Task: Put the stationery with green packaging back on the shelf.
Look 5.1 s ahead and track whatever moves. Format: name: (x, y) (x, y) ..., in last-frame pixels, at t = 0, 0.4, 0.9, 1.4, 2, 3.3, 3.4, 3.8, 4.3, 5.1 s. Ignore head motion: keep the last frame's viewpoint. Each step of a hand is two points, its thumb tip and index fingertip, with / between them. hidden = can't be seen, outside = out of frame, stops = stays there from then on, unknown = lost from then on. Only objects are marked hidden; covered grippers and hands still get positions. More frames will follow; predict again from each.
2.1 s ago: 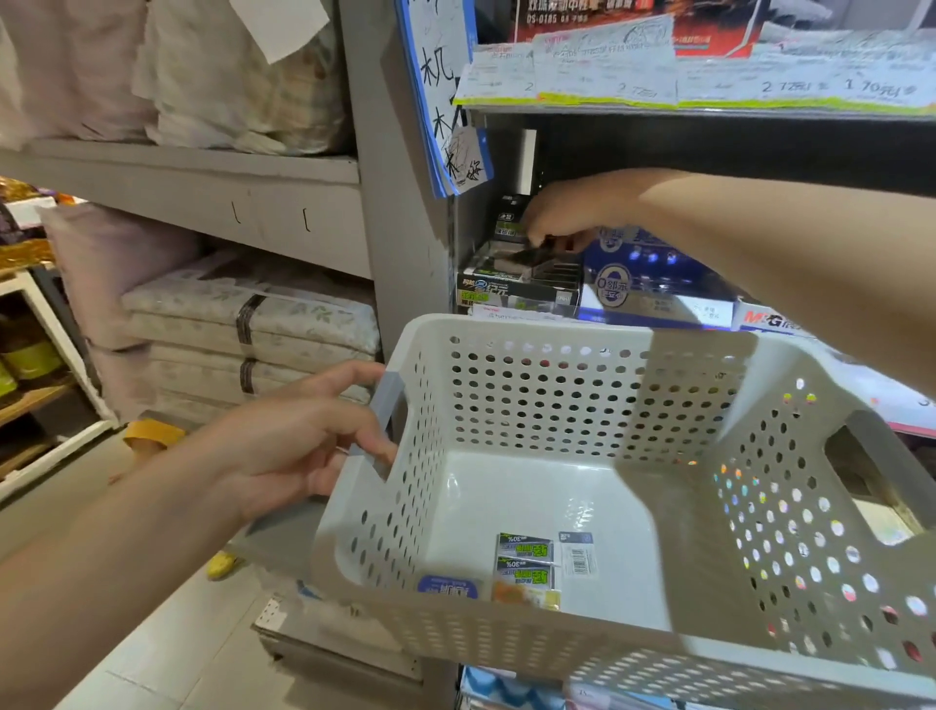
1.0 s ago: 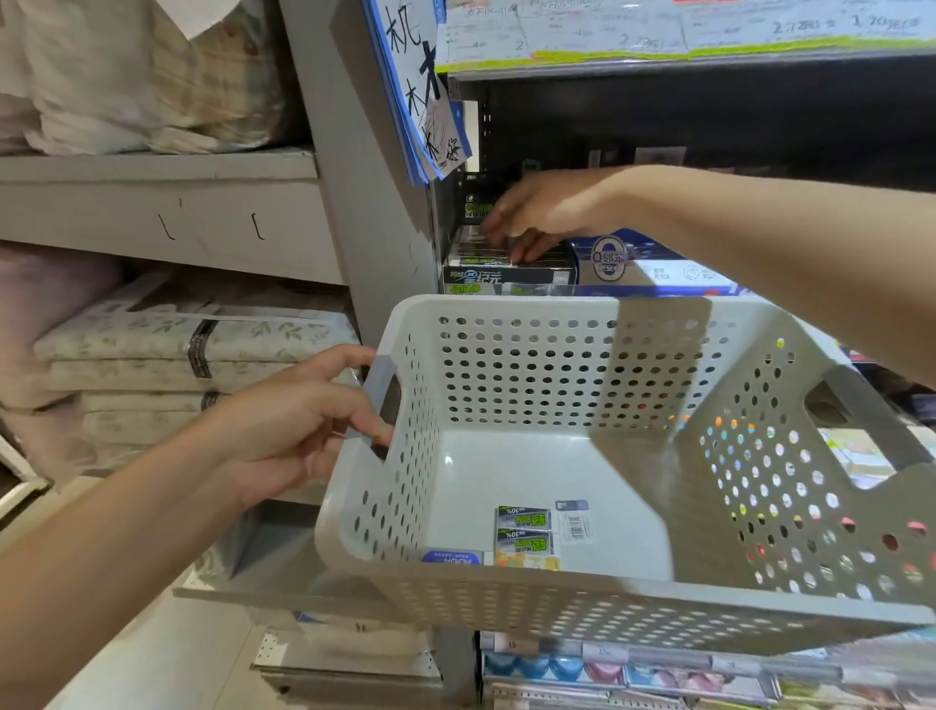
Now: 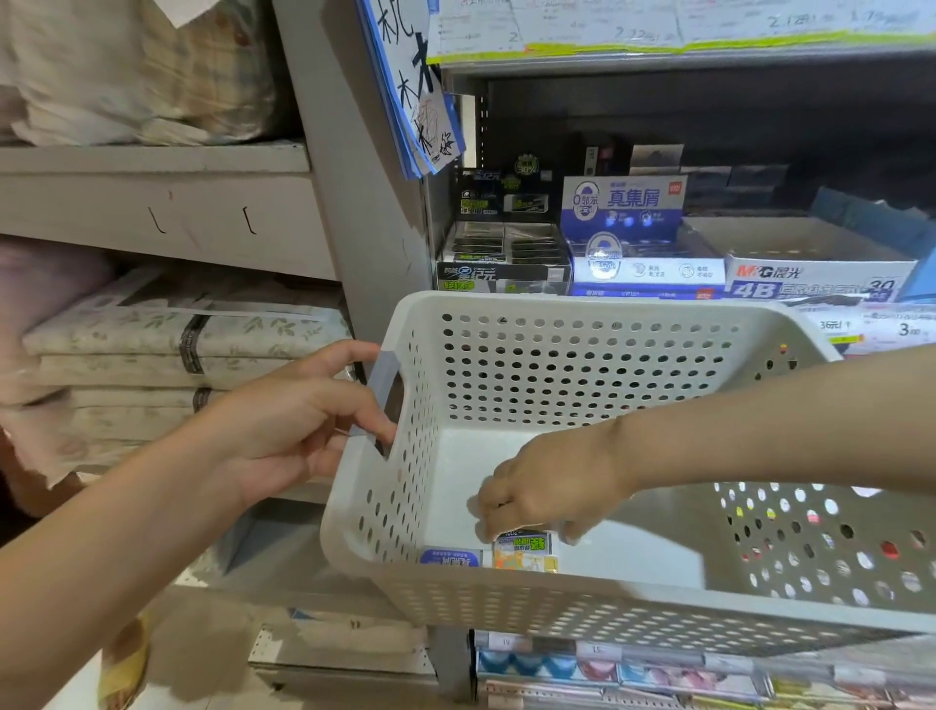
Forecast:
pair of green and black erasers: (524, 539) (529, 514) (495, 319) (514, 217) (510, 232) (504, 236) (504, 236) (494, 233) (503, 233) (492, 235)
left hand: (384, 439)/(420, 362) (382, 446)/(419, 367) (383, 447)/(418, 362) (384, 457)/(418, 366) (374, 439)/(413, 359) (383, 447)/(413, 359) (383, 442)/(416, 359) (383, 444)/(419, 362) (373, 450)/(415, 368) (374, 458)/(410, 364)
right hand: (559, 532)/(481, 522) (556, 501)/(498, 493) (522, 365)/(467, 305) (507, 218)/(523, 210) (490, 228)/(506, 210) (487, 234)/(491, 228) (491, 236)/(490, 228) (509, 226)/(478, 223) (524, 215)/(480, 225) (508, 252)/(473, 219)

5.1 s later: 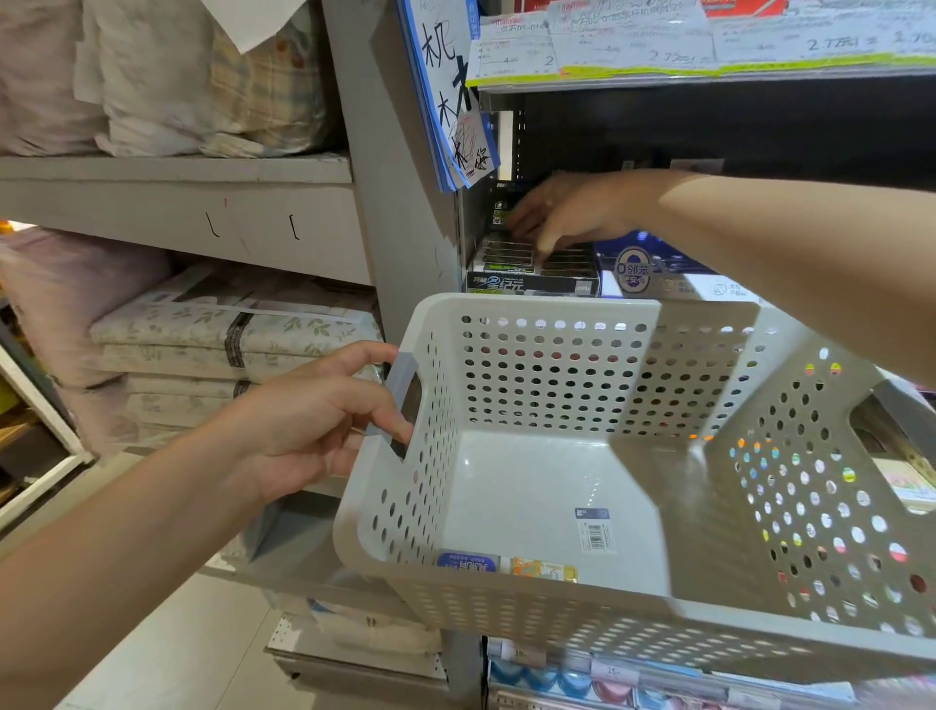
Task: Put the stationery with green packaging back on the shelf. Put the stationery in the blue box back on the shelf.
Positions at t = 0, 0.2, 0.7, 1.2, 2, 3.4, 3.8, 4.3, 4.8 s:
white perforated plastic basket: (619, 485) (617, 485) (617, 485) (598, 486) (599, 539) (763, 512) (758, 509) (751, 511) (736, 504)
blue and white eraser: (468, 562) (468, 562) (468, 562) (468, 562) (442, 593) (569, 581) (599, 520) (689, 215) (659, 251)
left hand: (398, 456)/(436, 369) (398, 443)/(437, 370) (397, 445)/(435, 373) (404, 441)/(437, 373) (412, 460)/(448, 389) (546, 461)/(564, 384) (536, 448)/(561, 375) (530, 457)/(554, 386) (524, 451)/(546, 379)
right hand: (538, 264)/(505, 231) (532, 265)/(512, 221) (536, 251)/(515, 217) (536, 332)/(540, 357) (444, 604)/(457, 572) (554, 582)/(571, 563) (586, 519)/(549, 502) (688, 200)/(686, 199) (639, 247)/(651, 230)

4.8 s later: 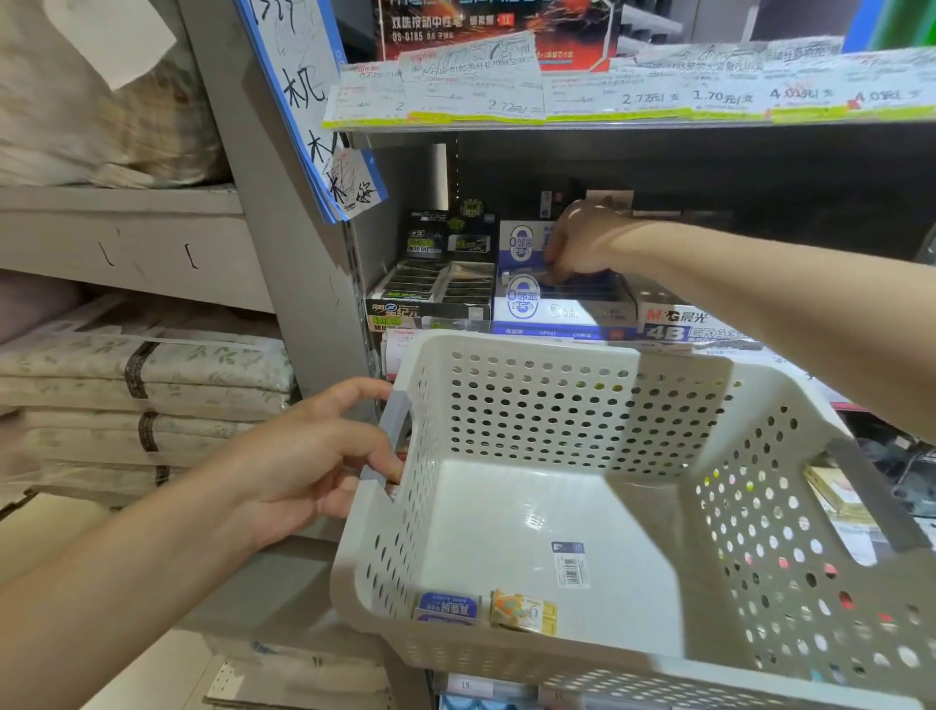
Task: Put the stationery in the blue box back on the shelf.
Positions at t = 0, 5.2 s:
blue and white eraser: (448, 606) (571, 287)
right hand: (538, 273)/(552, 257) (548, 287)/(575, 289)

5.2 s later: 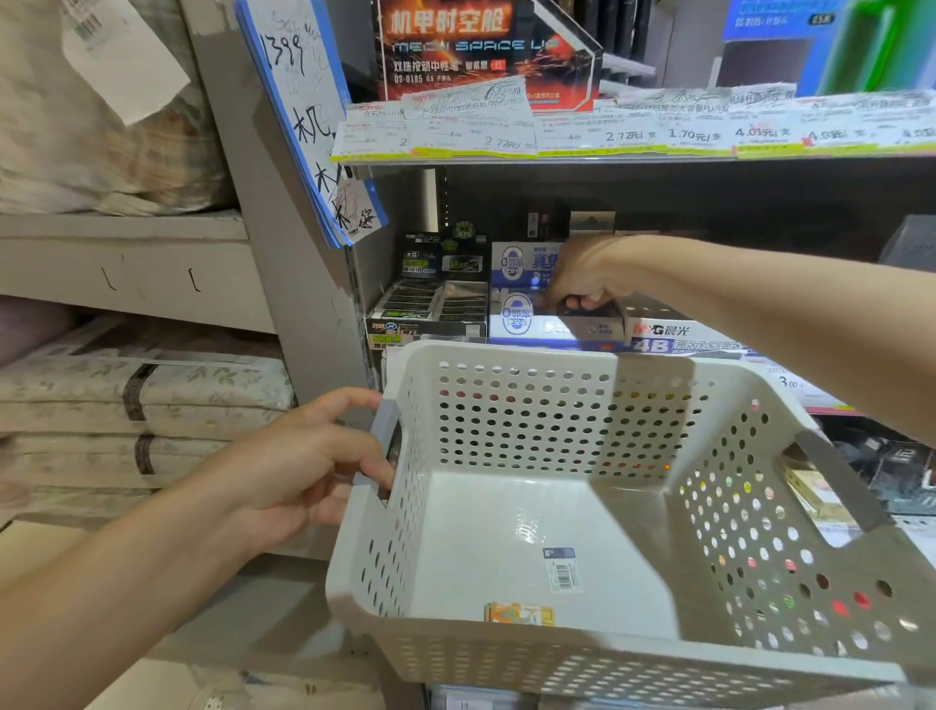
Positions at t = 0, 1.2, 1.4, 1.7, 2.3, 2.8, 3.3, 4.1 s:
blue and white eraser: (563, 305) (569, 289) (586, 296) (589, 300) hidden hidden hidden hidden
blue and white eraser: hidden hidden hidden hidden hidden hidden (442, 595) (570, 299)
left hand: (394, 475)/(423, 405) (394, 477)/(421, 407) (392, 479)/(422, 410) (386, 484)/(415, 405) (383, 492)/(409, 415) (381, 495)/(403, 419) (377, 495)/(400, 419) (381, 503)/(405, 425)
right hand: (539, 304)/(565, 306) (580, 273)/(592, 258) (580, 284)/(592, 272) (590, 293)/(597, 283) (501, 581)/(493, 566) (432, 625)/(434, 633) (419, 581)/(419, 566) (576, 294)/(586, 275)

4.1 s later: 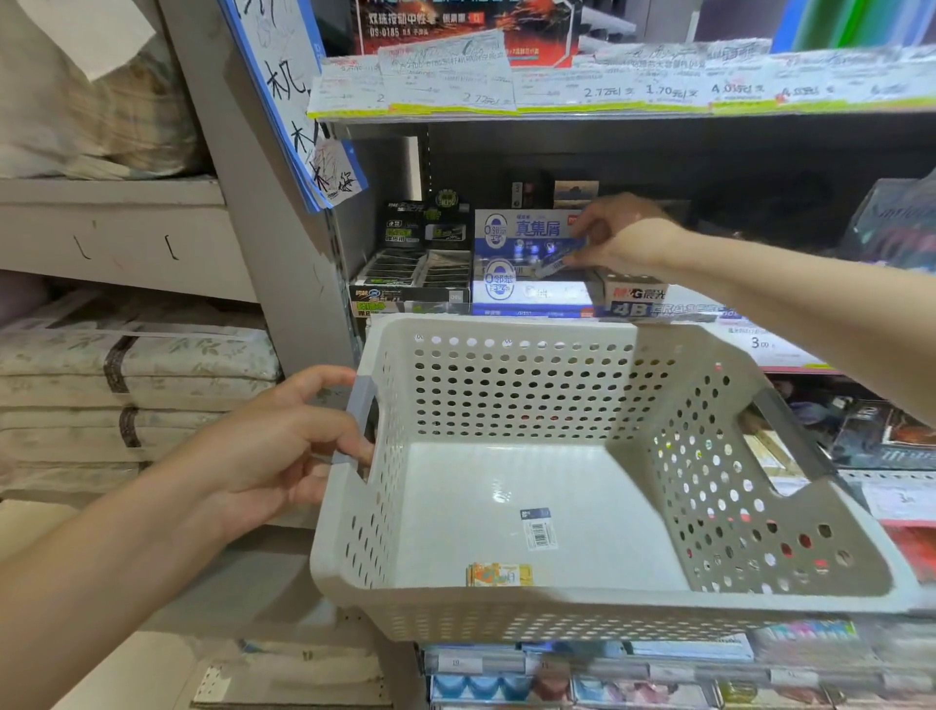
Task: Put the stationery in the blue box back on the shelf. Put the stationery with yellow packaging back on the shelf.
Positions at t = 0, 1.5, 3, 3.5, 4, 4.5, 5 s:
white perforated plastic basket: (563, 483) (739, 496) (722, 490) (714, 492) (708, 489) (705, 484) (703, 482)
pair of yellow erasers: (499, 575) (657, 590) (663, 570) (728, 331) (662, 226) (651, 259) (633, 263)
left hand: (368, 460)/(390, 386) (571, 477)/(562, 397) (533, 444)/(552, 379) (516, 446)/(534, 380) (520, 450)/(533, 383) (516, 445)/(536, 383) (522, 455)/(533, 384)
right hand: (558, 260)/(568, 241) (624, 592)/(578, 557) (631, 589)/(602, 581) (679, 337)/(663, 325) (643, 220)/(648, 209) (635, 270)/(625, 273) (625, 277)/(603, 264)

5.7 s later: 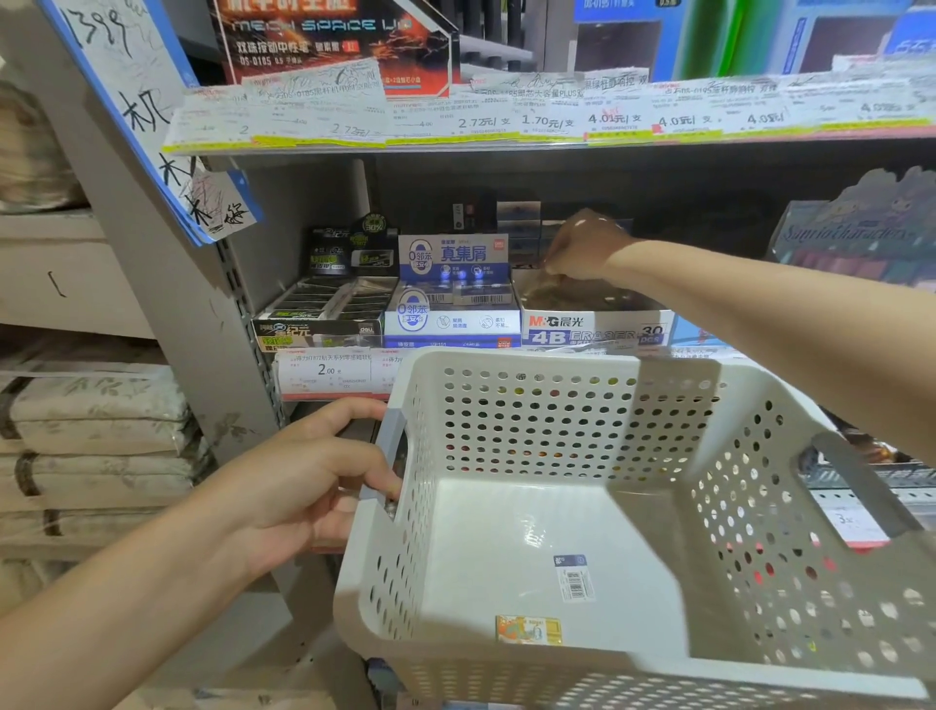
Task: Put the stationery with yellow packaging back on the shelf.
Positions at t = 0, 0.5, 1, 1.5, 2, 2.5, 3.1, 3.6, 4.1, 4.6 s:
pair of yellow erasers: (528, 629) (528, 629) (528, 629) (528, 629) (528, 629) (528, 629) (528, 629) (502, 629) (503, 641) (506, 591)
left hand: (402, 512)/(431, 427) (403, 507)/(430, 424) (408, 501)/(431, 421) (396, 490)/(427, 420) (404, 506)/(430, 423) (395, 492)/(425, 423) (394, 493)/(422, 423) (396, 496)/(419, 423) (385, 502)/(413, 426) (372, 501)/(401, 427)
right hand: (546, 268)/(550, 267) (548, 277)/(566, 266) (573, 289)/(569, 289) (565, 305)/(574, 302) (563, 312)/(573, 300) (550, 311)/(560, 296) (542, 326)/(560, 355) (508, 619)/(490, 606) (511, 621)/(496, 635) (503, 562)/(524, 566)

